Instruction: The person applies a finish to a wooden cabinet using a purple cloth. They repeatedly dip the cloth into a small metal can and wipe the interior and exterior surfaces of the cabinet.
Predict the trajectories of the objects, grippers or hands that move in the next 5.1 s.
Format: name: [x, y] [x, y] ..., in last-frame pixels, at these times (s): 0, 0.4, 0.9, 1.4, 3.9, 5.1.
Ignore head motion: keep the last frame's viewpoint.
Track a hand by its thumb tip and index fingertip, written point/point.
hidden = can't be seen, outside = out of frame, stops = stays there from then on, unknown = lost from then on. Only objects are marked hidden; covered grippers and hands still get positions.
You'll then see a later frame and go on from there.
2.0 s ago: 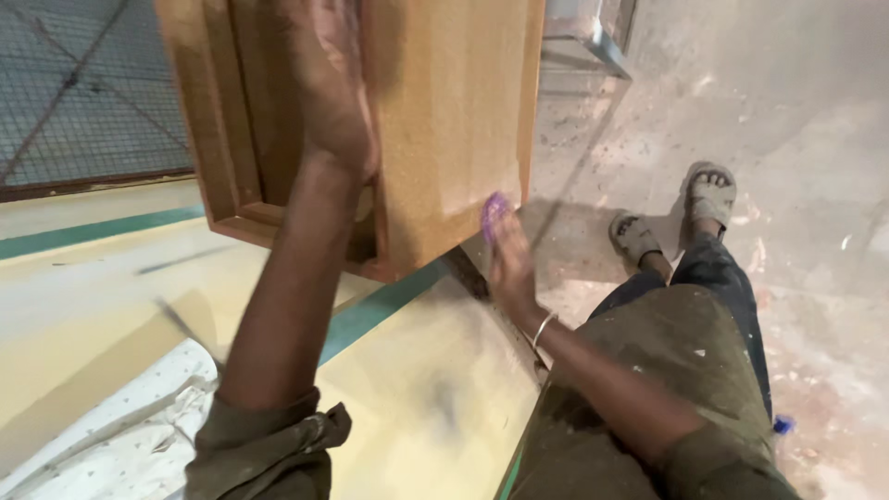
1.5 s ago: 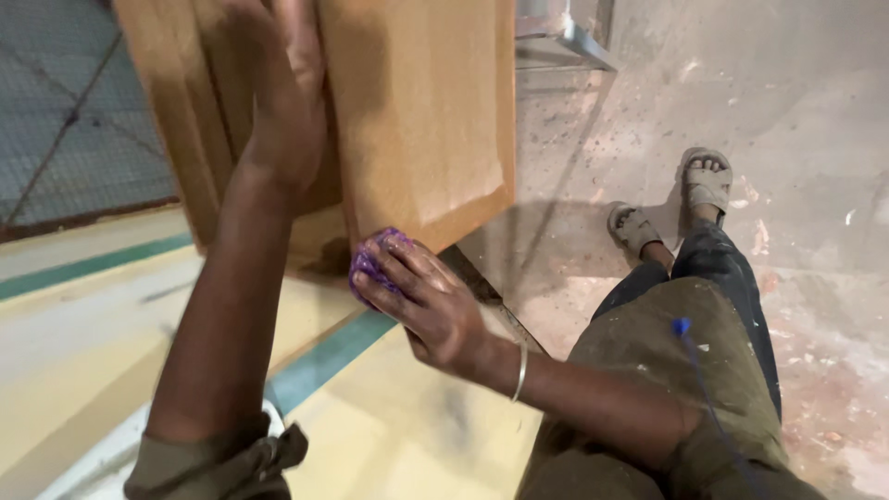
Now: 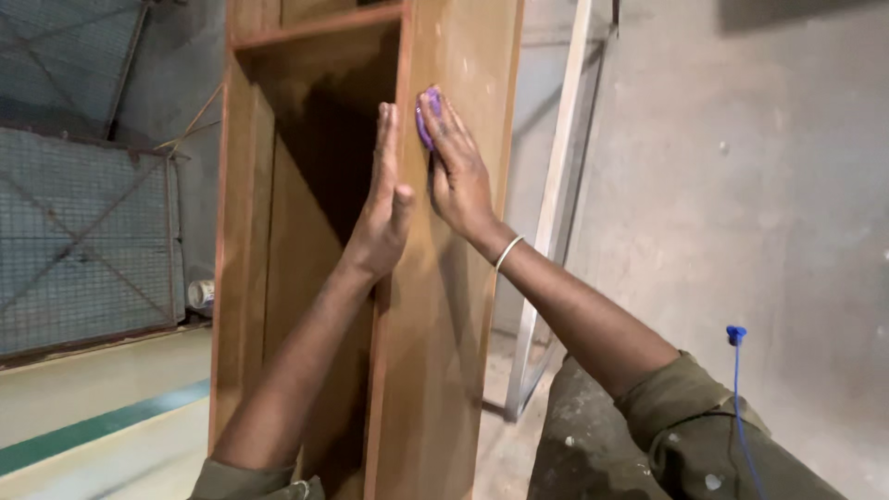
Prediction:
purple cloth: [428, 117] outside outside hidden outside outside
left hand: [404, 193]/[388, 110] outside outside outside [405, 40]/[403, 51] [417, 76]/[413, 84]
right hand: [440, 146]/[423, 97] outside outside outside outside outside

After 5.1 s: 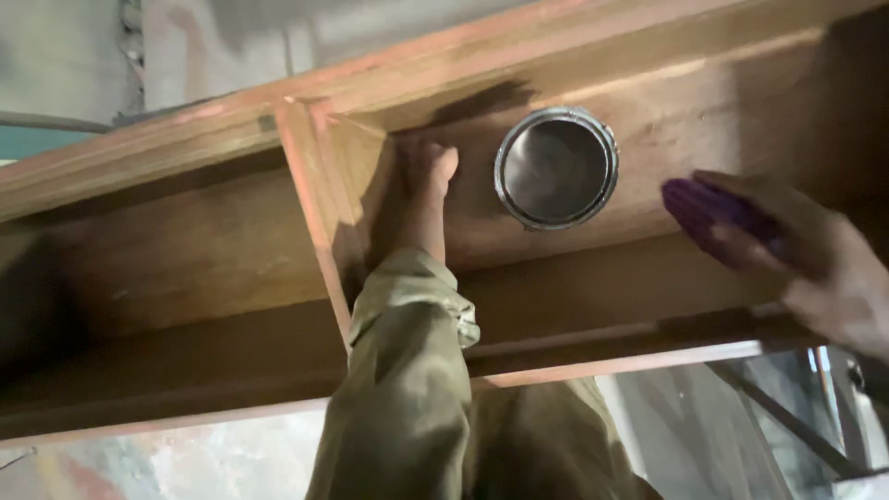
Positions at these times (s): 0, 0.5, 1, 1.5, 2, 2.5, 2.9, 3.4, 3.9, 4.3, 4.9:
purple cloth: [720, 219] [640, 174] [590, 145] [569, 143] [679, 192] [631, 347] [589, 298] outside [703, 251] [547, 289] [220, 347]
left hand: [442, 170]/[435, 164] [453, 239]/[449, 230] [395, 425]/[386, 431] [446, 410]/[450, 410] [523, 486]/[539, 462] [775, 334]/[835, 318] [709, 322]/[768, 300] [741, 362]/[802, 290] [765, 382]/[784, 291] [382, 447]/[427, 352] [29, 479]/[78, 362]
right hand: [722, 237]/[708, 192] [547, 160]/[550, 156] [571, 134]/[574, 135] [574, 156]/[587, 146] [686, 189]/[666, 154] [636, 341]/[643, 316] [549, 313]/[600, 305] [841, 221]/outside outside [507, 301]/[553, 292] [194, 354]/[198, 353]

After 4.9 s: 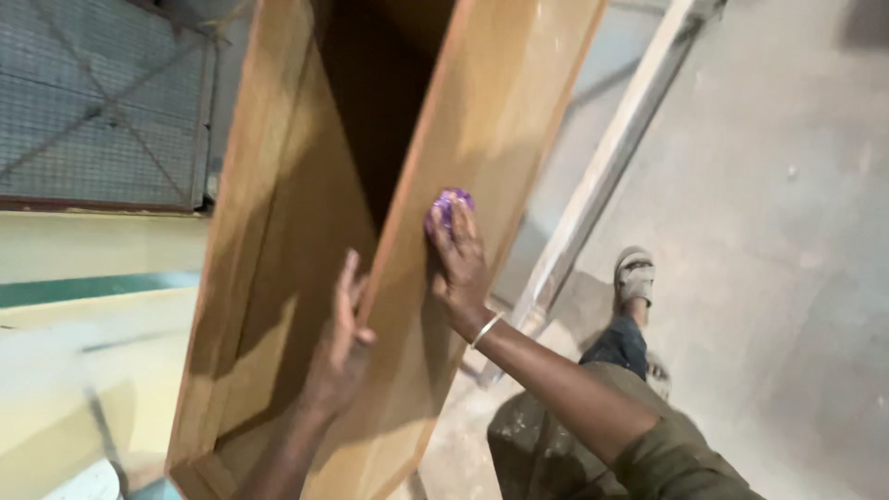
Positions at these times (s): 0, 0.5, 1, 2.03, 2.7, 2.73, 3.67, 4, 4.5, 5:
purple cloth: [449, 211] [386, 396] outside [368, 431] outside outside outside outside outside hidden
left hand: [362, 334]/[345, 254] outside/[309, 429] outside/[307, 433] [354, 445]/[332, 385] [518, 7]/outside outside outside outside outside outside
right hand: [446, 262]/[430, 210] [384, 428]/[370, 405] outside [376, 453]/[363, 435] outside outside outside outside outside outside

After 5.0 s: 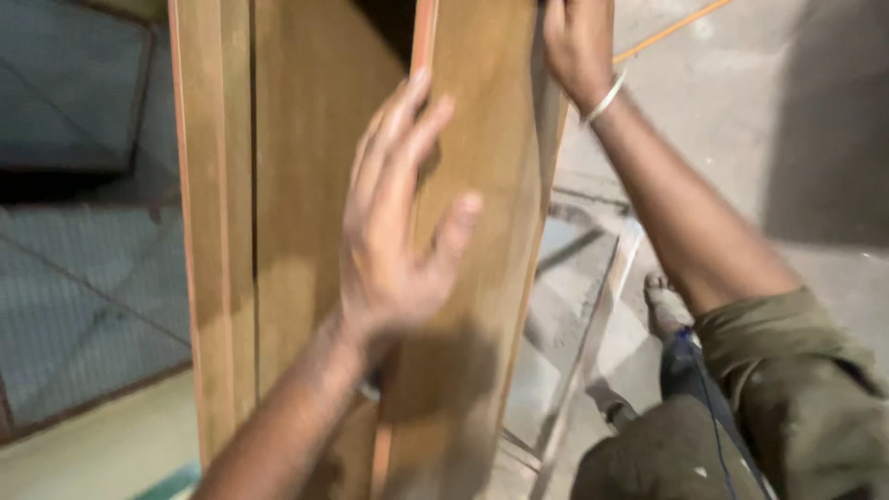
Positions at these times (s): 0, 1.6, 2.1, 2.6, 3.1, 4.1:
purple cloth: hidden outside outside outside outside [516, 87]
right hand: outside outside outside outside outside [518, 119]/[517, 59]

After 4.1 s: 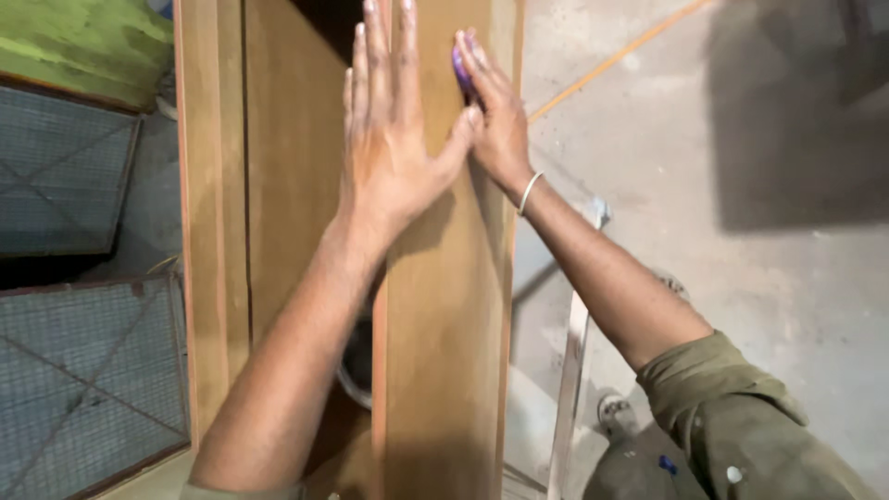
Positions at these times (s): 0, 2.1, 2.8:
purple cloth: [463, 65] [484, 233] outside
left hand: [470, 118]/[397, 10] [406, 141]/[392, 156] outside
right hand: [469, 95]/[459, 40] [497, 263]/[479, 224] outside

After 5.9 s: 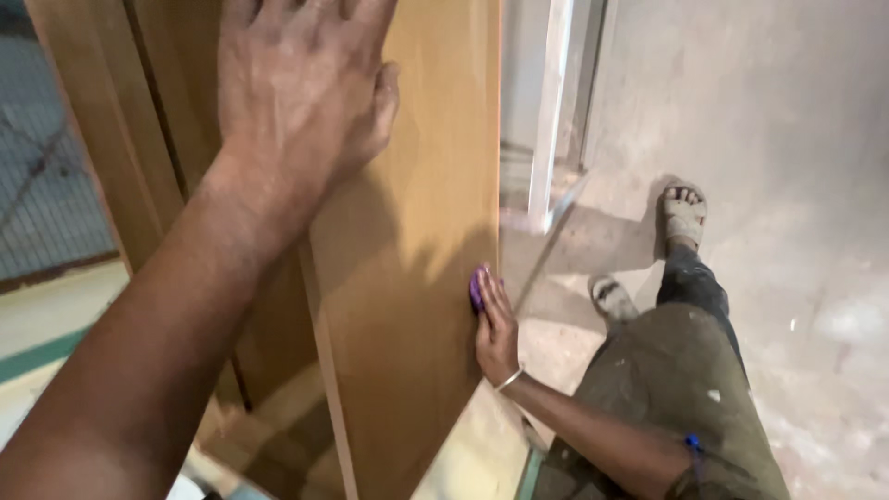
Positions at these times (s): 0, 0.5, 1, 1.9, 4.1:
purple cloth: [478, 289] outside outside outside outside
right hand: [489, 308]/[481, 269] outside outside outside outside

